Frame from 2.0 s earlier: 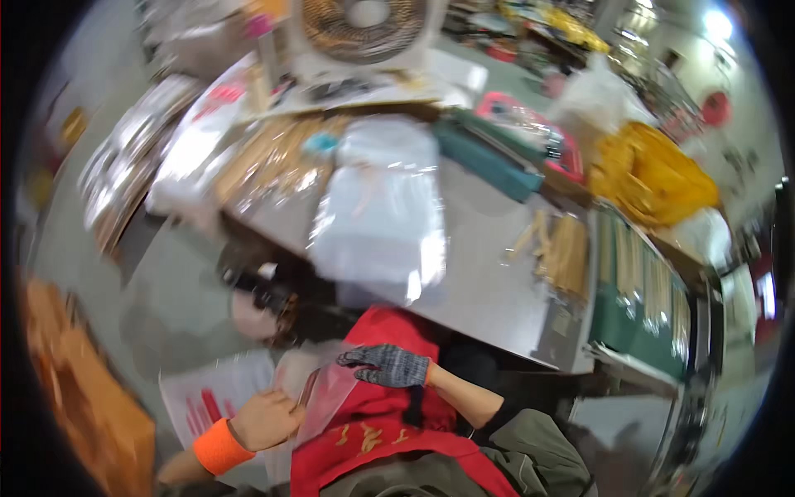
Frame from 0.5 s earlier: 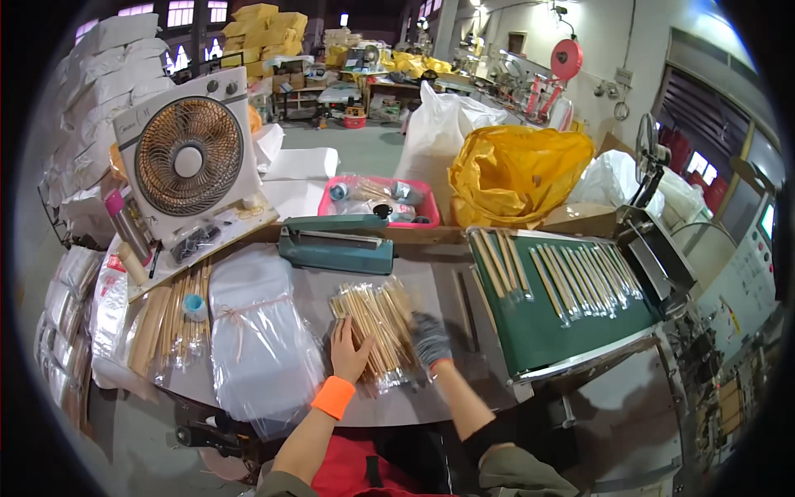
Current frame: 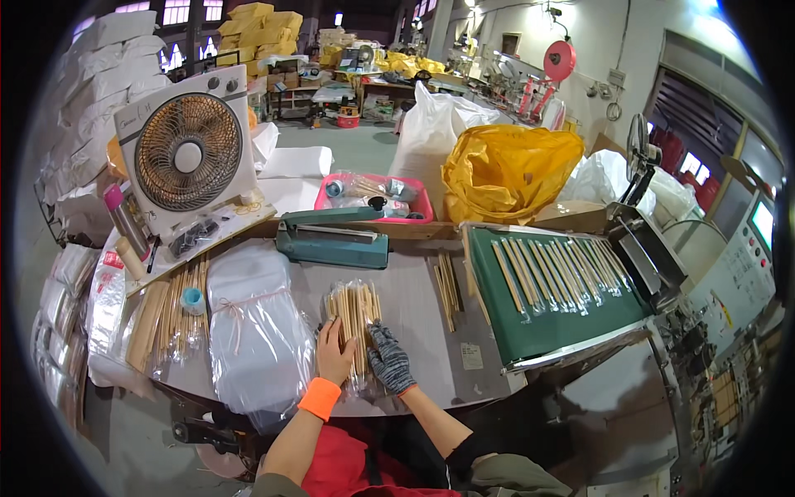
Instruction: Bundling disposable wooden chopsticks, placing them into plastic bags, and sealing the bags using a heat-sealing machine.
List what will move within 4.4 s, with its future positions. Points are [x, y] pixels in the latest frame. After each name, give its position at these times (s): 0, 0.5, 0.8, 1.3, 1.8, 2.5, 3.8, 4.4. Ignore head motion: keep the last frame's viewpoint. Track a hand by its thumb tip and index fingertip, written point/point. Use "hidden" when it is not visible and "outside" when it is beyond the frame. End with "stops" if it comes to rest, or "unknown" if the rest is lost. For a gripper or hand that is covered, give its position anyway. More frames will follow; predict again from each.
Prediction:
bundle of wrapped wooden chopsticks: [355, 329] [356, 328] [356, 329] [357, 329] [356, 329] [356, 329] hidden [386, 318]

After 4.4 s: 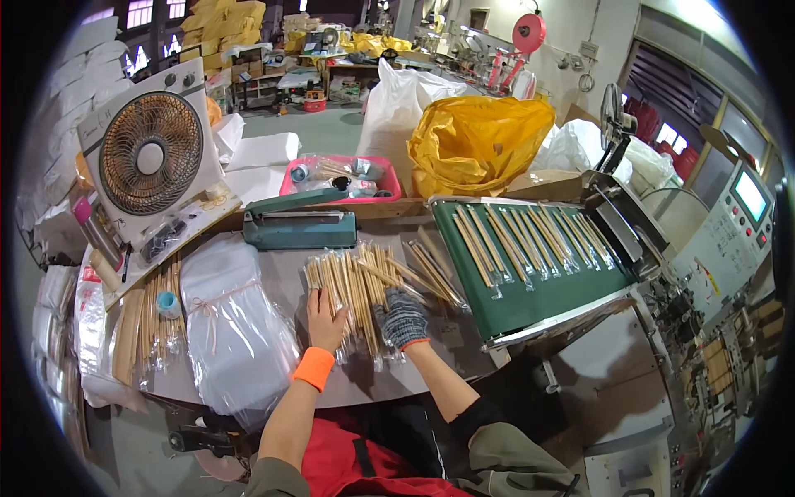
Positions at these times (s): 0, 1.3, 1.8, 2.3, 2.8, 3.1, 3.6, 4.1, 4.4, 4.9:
bundle of wrapped wooden chopsticks: [355, 302] [342, 313] [333, 314] [357, 314] [360, 311] [363, 307] [366, 305] [348, 422] [357, 445] [357, 448]
left hand: [343, 309]/[322, 288] [307, 313]/[304, 311] [319, 315]/[298, 298] [328, 323]/[302, 300] [330, 326]/[307, 299] [343, 315]/[317, 291] [315, 301]/[313, 303] [349, 414]/[309, 377] [365, 448]/[332, 407] [289, 404]/[281, 399]
right hand: [377, 305]/[389, 290] [376, 325]/[375, 308] [368, 323]/[364, 307] [533, 230]/[544, 223] [575, 241]/[578, 244] [492, 242]/[493, 231] [398, 240]/[409, 236] [372, 401]/[376, 382] [372, 409]/[376, 367] [354, 402]/[342, 390]

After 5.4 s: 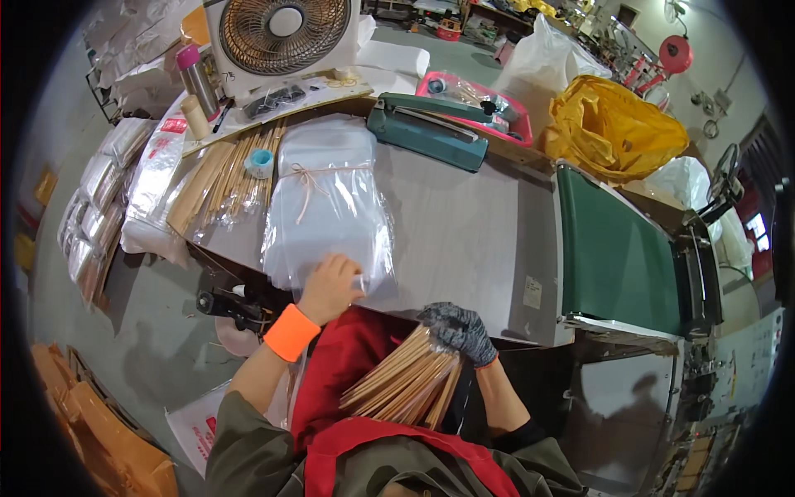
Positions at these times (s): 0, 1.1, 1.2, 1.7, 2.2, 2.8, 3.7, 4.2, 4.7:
bundle of wrapped wooden chopsticks: [411, 374] [412, 366] [400, 370] [401, 357] [448, 264] [439, 251] [414, 177] [412, 187] [255, 372]
clear plastic bag: [333, 239] [437, 317] [415, 314] [404, 341] [442, 263] [440, 241] [417, 171] [415, 178] [255, 361]
large translucent packing sack: [286, 375] [286, 375] [286, 375] [286, 375] [286, 375] [286, 375] [286, 375] [283, 392] [283, 425]
left hand: [363, 283]/[357, 278] [378, 360]/[374, 347] [374, 348]/[374, 335] [356, 395]/[363, 393] [388, 216]/[392, 213] [443, 233]/[423, 191] [376, 210]/[373, 199] [305, 436]/[300, 426] [294, 466]/[293, 450]
right hand: [432, 329]/[424, 312] [426, 391]/[447, 356] [426, 385]/[451, 348] [431, 405]/[425, 402] [507, 276]/[505, 262] [469, 211]/[464, 193] [472, 131]/[473, 121] [447, 154]/[456, 152] [279, 364]/[269, 325]

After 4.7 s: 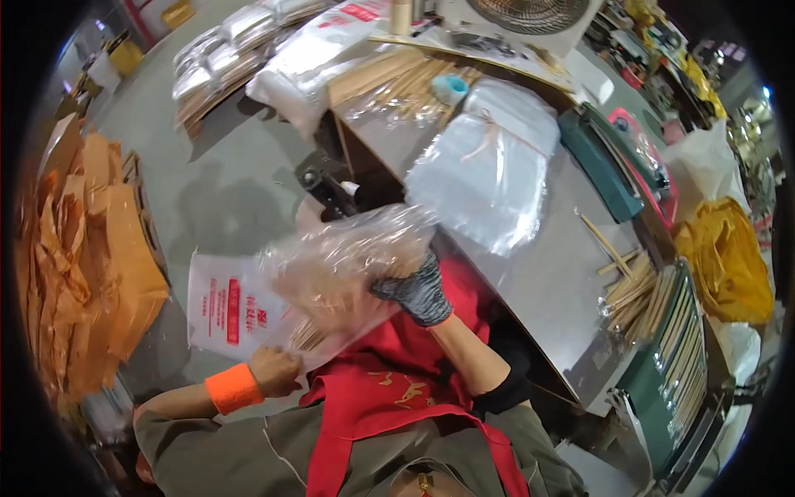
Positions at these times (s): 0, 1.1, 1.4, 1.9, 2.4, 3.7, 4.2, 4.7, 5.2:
bundle of wrapped wooden chopsticks: [636, 296] [636, 296] [629, 283] [589, 257] [563, 252] stops
large translucent packing sack: [317, 333] [364, 274] stops
left hand: [302, 377]/[311, 362] [449, 291]/[465, 272] [586, 245]/[602, 229] [583, 261]/[575, 231] [548, 250]/[545, 214] [549, 252]/[555, 226] stops
right hand: [372, 280]/[387, 238] [514, 292]/[526, 272] [629, 286]/[645, 295] [575, 267]/[589, 264] [611, 278]/[629, 280] [555, 304]/[571, 292] unknown

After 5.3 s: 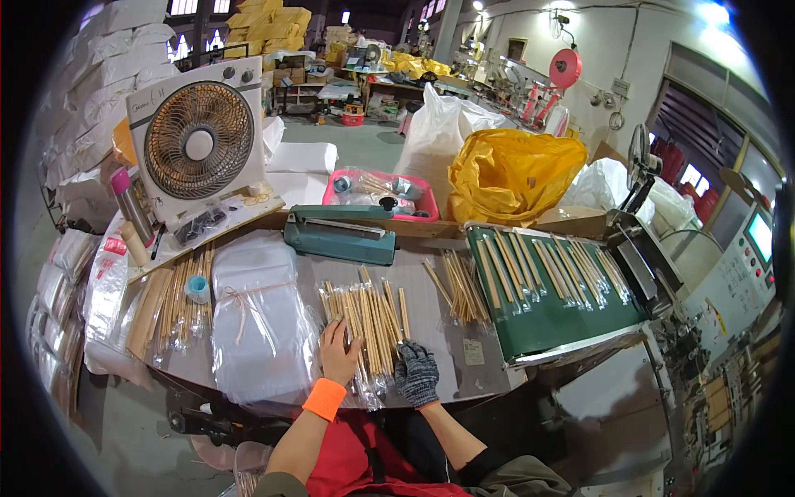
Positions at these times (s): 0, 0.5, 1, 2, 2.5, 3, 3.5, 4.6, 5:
bundle of wrapped wooden chopsticks: [366, 332] [366, 332] [366, 332] [370, 329] [388, 314] [388, 314] [377, 326] [416, 314] [420, 312]

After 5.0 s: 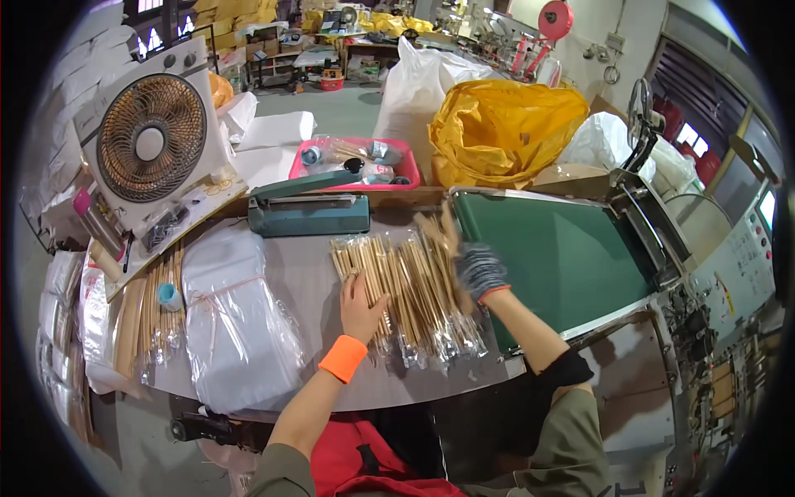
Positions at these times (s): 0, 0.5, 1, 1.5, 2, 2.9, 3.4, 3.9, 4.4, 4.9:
bundle of wrapped wooden chopsticks: [407, 296] [394, 300] [364, 443] [371, 436] [344, 396] [357, 456] [360, 452] [344, 455] [381, 442] [367, 442]
clear plastic bag: hidden hidden hidden hidden hidden hidden [278, 351] [275, 352] [400, 392] [372, 405]
single wrapped chopstick pair: hidden hidden hidden hidden hidden hidden [421, 451] [449, 474] [472, 491] [460, 470]
left hand: [383, 297]/[360, 271] [352, 282]/[352, 280] [357, 458]/[322, 412] [383, 442]/[352, 400] [345, 370]/[332, 348] [362, 432]/[330, 404] [333, 376]/[326, 359] [288, 379]/[298, 383] [340, 461]/[332, 451] [330, 448]/[330, 442]
right hand: [454, 258]/[465, 248] [399, 254]/[420, 244] [379, 442]/[390, 406] [365, 398]/[374, 367] [350, 346]/[343, 338] [344, 409]/[335, 392] [357, 402]/[350, 391] [317, 410]/[312, 403] [384, 461]/[393, 436] [411, 452]/[428, 436]

